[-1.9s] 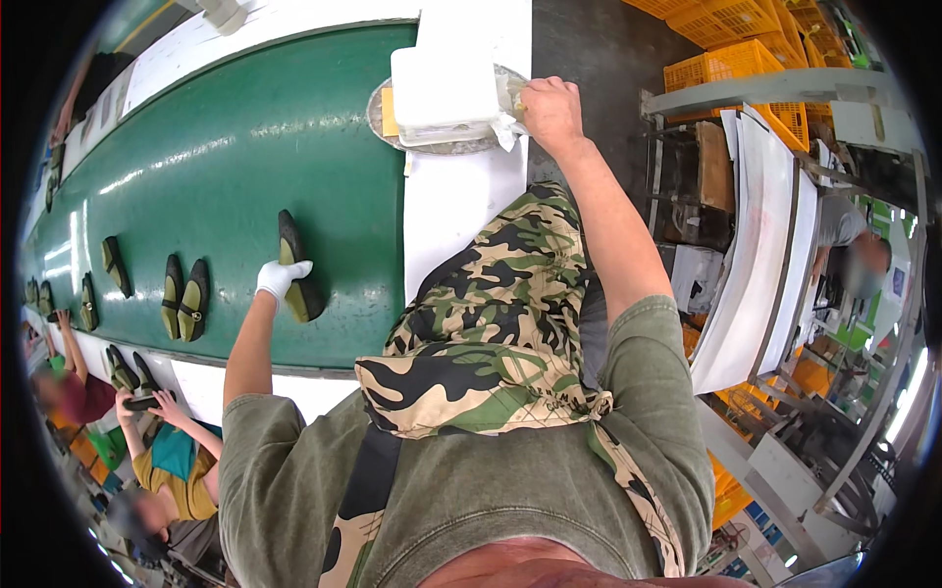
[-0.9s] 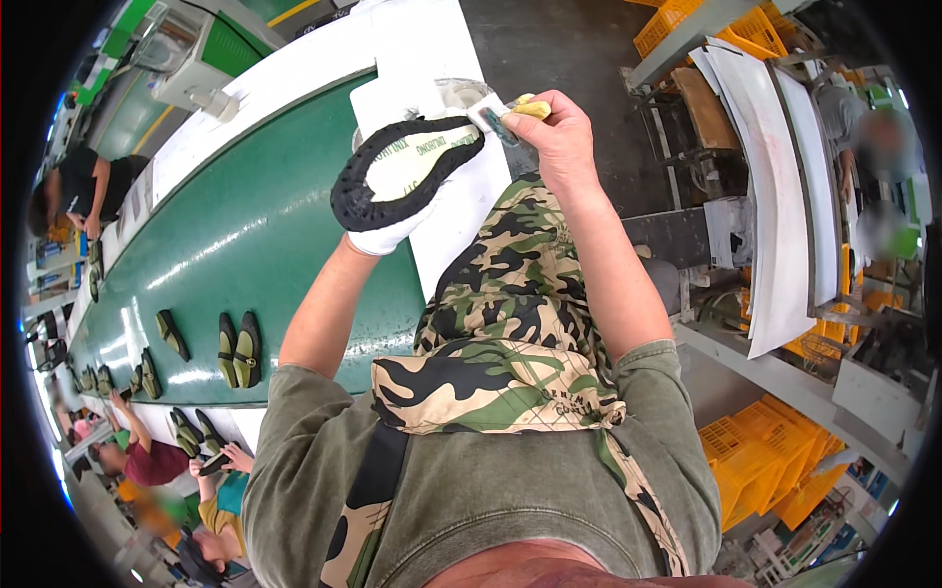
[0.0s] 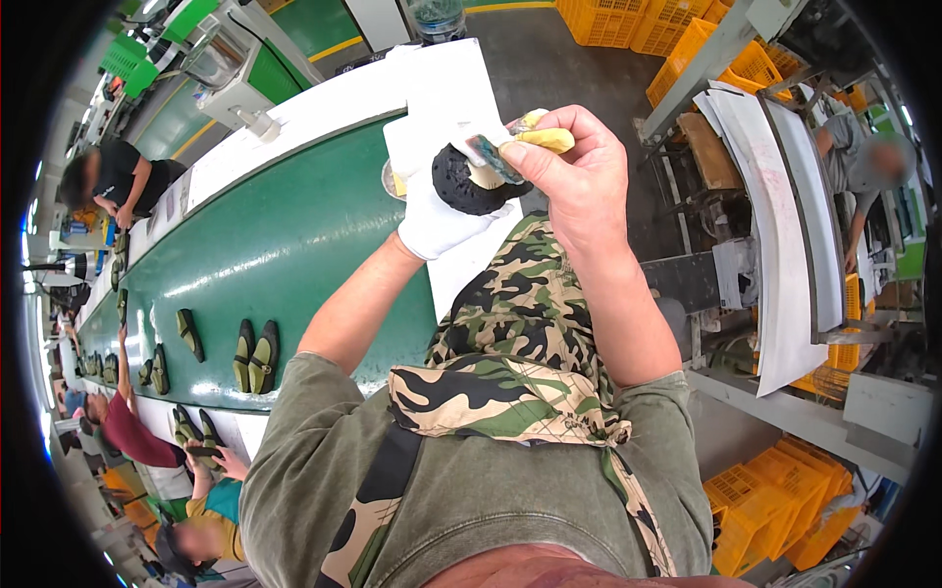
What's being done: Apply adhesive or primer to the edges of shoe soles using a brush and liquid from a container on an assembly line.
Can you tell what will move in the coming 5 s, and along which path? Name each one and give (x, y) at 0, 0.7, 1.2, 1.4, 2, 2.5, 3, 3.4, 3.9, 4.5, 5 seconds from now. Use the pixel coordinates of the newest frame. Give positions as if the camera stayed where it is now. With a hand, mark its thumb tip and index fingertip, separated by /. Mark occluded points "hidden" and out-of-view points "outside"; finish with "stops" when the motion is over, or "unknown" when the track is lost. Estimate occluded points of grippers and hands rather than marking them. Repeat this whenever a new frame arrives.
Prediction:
yellow-handled brush with white pad: (515, 148) (546, 98) (537, 173) (549, 197) (595, 230) (655, 252) (638, 270) (654, 271) (649, 269) (648, 278) (642, 277)
black and olive flat shoe: (474, 176) (501, 191) (487, 198) (495, 193) (550, 179) (642, 179) (847, 190) (876, 235) (781, 185) (772, 125) (774, 120)
left hand: (511, 197)/(507, 149) (505, 240)/(521, 172) (480, 191)/(513, 171) (486, 179)/(507, 166) (544, 158)/(559, 149) (634, 165)/(640, 150) (844, 196)/(844, 162) (893, 222)/(886, 211) (794, 174)/(784, 172) (784, 115)/(781, 111) (712, 153)/(717, 136)
right hand: (510, 146)/(528, 133) (547, 104)/(570, 99) (539, 182)/(558, 173) (550, 205)/(566, 197) (591, 244)/(610, 237) (653, 255)/(659, 259) (637, 270)/(642, 273) (653, 272)/(656, 277) (650, 270)/(652, 275) (648, 283)/(653, 286) (646, 281)/(646, 284)

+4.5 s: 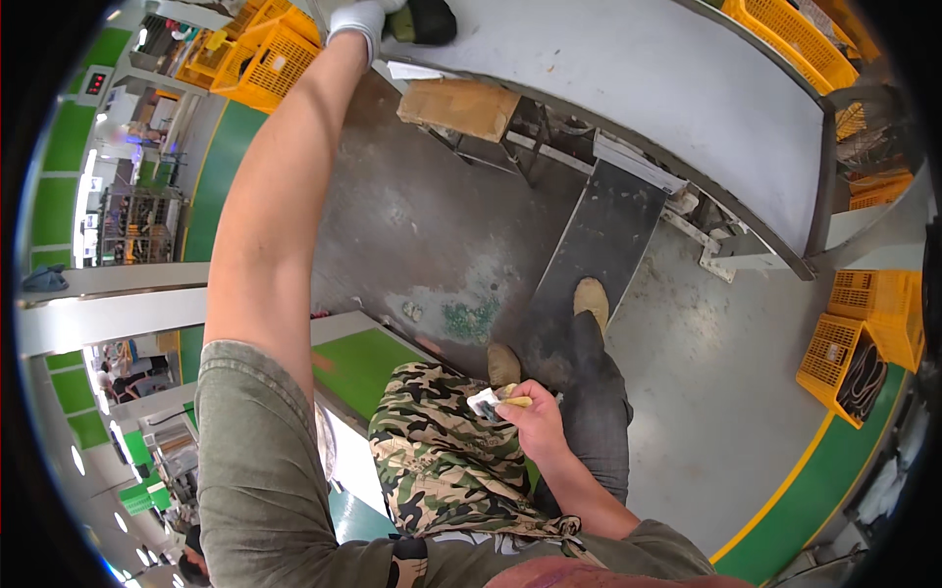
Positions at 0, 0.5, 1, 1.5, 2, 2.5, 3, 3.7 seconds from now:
yellow-handled brush with white pad: (496, 403) (502, 387) (516, 339) (503, 334) (402, 387) (380, 401) (311, 440) (285, 503)
black and olive flat shoe: (418, 15) (361, 38) stops
black and olive flat shoe: outside outside outside (381, 587) (395, 579) (378, 574) outside outside
left hand: outside (355, 249)/(341, 209) (376, 545)/(363, 543) (410, 575)/(395, 576) (431, 565)/(422, 565) (406, 546)/(409, 544) (314, 536)/(285, 518) (315, 553)/(283, 531)
right hand: (500, 409)/(511, 400) (508, 388)/(515, 385) (523, 331)/(521, 333) (506, 328)/(502, 325) (400, 384)/(402, 380) (376, 400)/(381, 392) (312, 444)/(313, 435) (286, 506)/(285, 499)

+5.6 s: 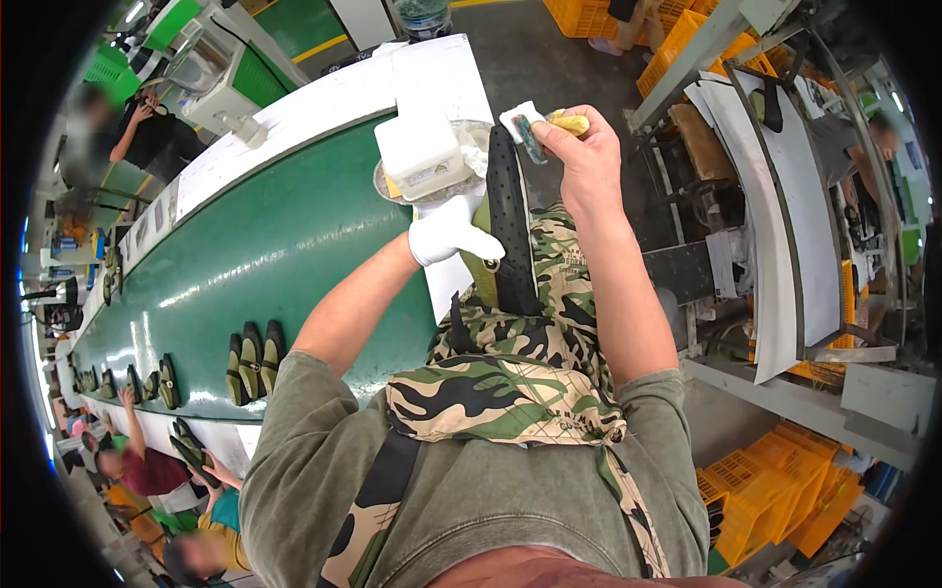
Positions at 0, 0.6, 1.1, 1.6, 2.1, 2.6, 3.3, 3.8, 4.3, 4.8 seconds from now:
yellow-handled brush with white pad: (540, 126) (546, 181) (565, 229) (599, 247) (630, 239) (634, 256) (634, 254) (640, 265) (646, 232) (591, 200)
black and olive flat shoe: (505, 220) (496, 224) (513, 216) (529, 201) (571, 179) (781, 121) (829, 164) stops
black and olive flat shoe: (272, 356) (272, 356) (272, 356) (272, 356) (272, 356) (272, 356) (272, 356) (272, 356) (293, 348) (337, 313)
left hand: (501, 255)/(514, 202) (483, 197)/(506, 191) (499, 187)/(520, 178) (515, 159)/(539, 167) (561, 168)/(573, 155) (802, 120)/(789, 112) (797, 184)/(808, 169) (304, 305)/(283, 295) (312, 357)/(291, 351) (338, 306)/(342, 305)
right hand: (540, 125)/(554, 122) (545, 185)/(565, 179) (564, 238)/(584, 231) (591, 254)/(612, 246) (632, 242)/(642, 242) (638, 255)/(641, 260) (635, 253)/(639, 256) (648, 262)/(646, 265) (657, 232)/(655, 232) (600, 196)/(602, 196)

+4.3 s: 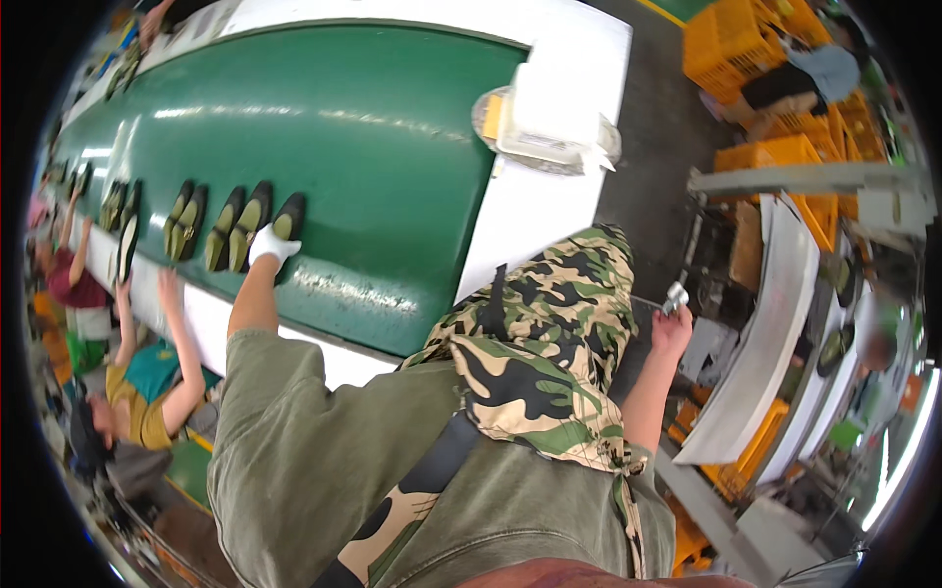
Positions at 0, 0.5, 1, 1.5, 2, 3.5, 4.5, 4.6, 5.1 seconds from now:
yellow-handled brush with white pad: (674, 300) (658, 253) (682, 237) (697, 260) (752, 266) (697, 336) (655, 324) (657, 324) (658, 333)
black and olive flat shoe: (284, 231) (371, 226) (684, 230) (704, 295) (707, 294) (687, 270) (832, 413) (832, 424) (867, 370)
left hand: (298, 247)/(276, 229) (358, 210)/(359, 208) (601, 215)/(617, 158) (637, 276)/(665, 231) (640, 305)/(664, 243) (681, 243)/(685, 237) (849, 440)/(850, 421) (846, 437)/(849, 426) (668, 328)/(675, 316)
right hand: (683, 306)/(682, 305) (668, 255)/(668, 255) (685, 237)/(691, 243) (701, 259)/(704, 261) (753, 268)/(760, 269) (693, 340)/(703, 344) (655, 324)/(656, 329) (658, 324)/(660, 329) (662, 340)/(660, 340)

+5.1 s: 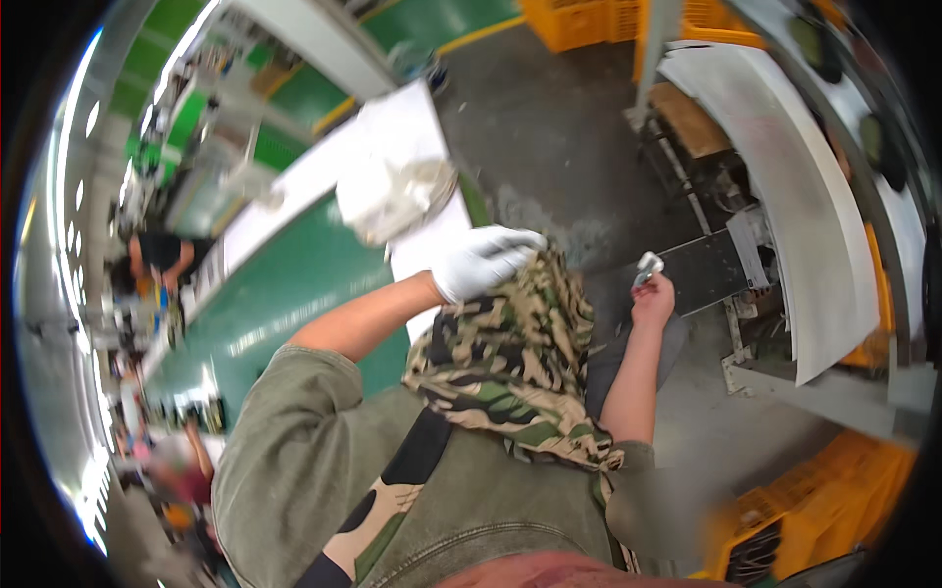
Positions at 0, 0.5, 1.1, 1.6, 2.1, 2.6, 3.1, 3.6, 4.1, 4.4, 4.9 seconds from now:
yellow-handled brush with white pad: (648, 270) (651, 293) (656, 299) (649, 291) (646, 271) (620, 242) (565, 216) (416, 203) (425, 202) (406, 209) (406, 187)
black and olive flat shoe: (288, 370) (288, 370) (288, 370) (288, 370) (288, 370) (304, 377) (304, 324) (256, 254) (246, 256) (281, 254) (292, 251)
left hand: (528, 259)/(537, 244) (422, 280)/(432, 281) (420, 271)/(429, 273) (432, 261)/(442, 263) (343, 336)/(334, 331) (330, 381)/(319, 392) (339, 324)/(355, 322) (403, 255)/(389, 228) (403, 261)/(387, 221) (421, 260)/(404, 216) (416, 282)/(421, 217)
right hand: (657, 273)/(656, 275) (663, 290)/(660, 287) (670, 296)/(665, 290) (663, 291)/(656, 288) (658, 267)/(653, 266) (632, 237)/(630, 237) (576, 209)/(577, 209) (415, 200)/(426, 195) (423, 200)/(435, 198) (401, 207)/(410, 200) (405, 183)/(415, 173)

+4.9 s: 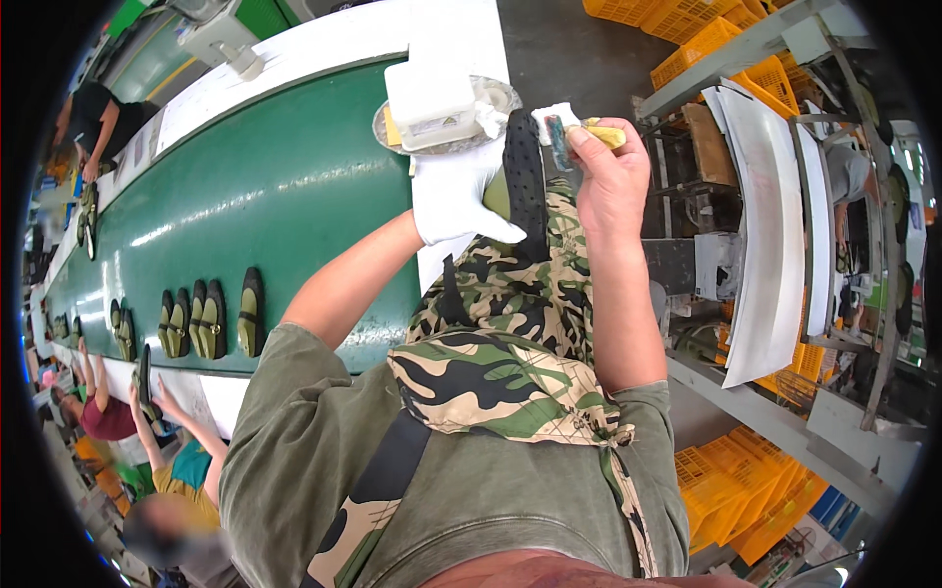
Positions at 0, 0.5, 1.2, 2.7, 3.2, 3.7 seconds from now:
yellow-handled brush with white pad: (575, 134) (576, 134) (603, 208) (640, 256) (645, 257) (673, 229)
black and olive flat shoe: (520, 187) (510, 201) (593, 193) hidden hidden hidden
left hand: (524, 237)/(535, 159) (500, 189)/(530, 158) (528, 143)/(549, 144) unknown
right hand: (578, 129)/(594, 125) (570, 139)/(593, 137) (601, 217)/(619, 212) (641, 258)/(644, 263) (656, 264)/(653, 262) (687, 231)/(682, 222)

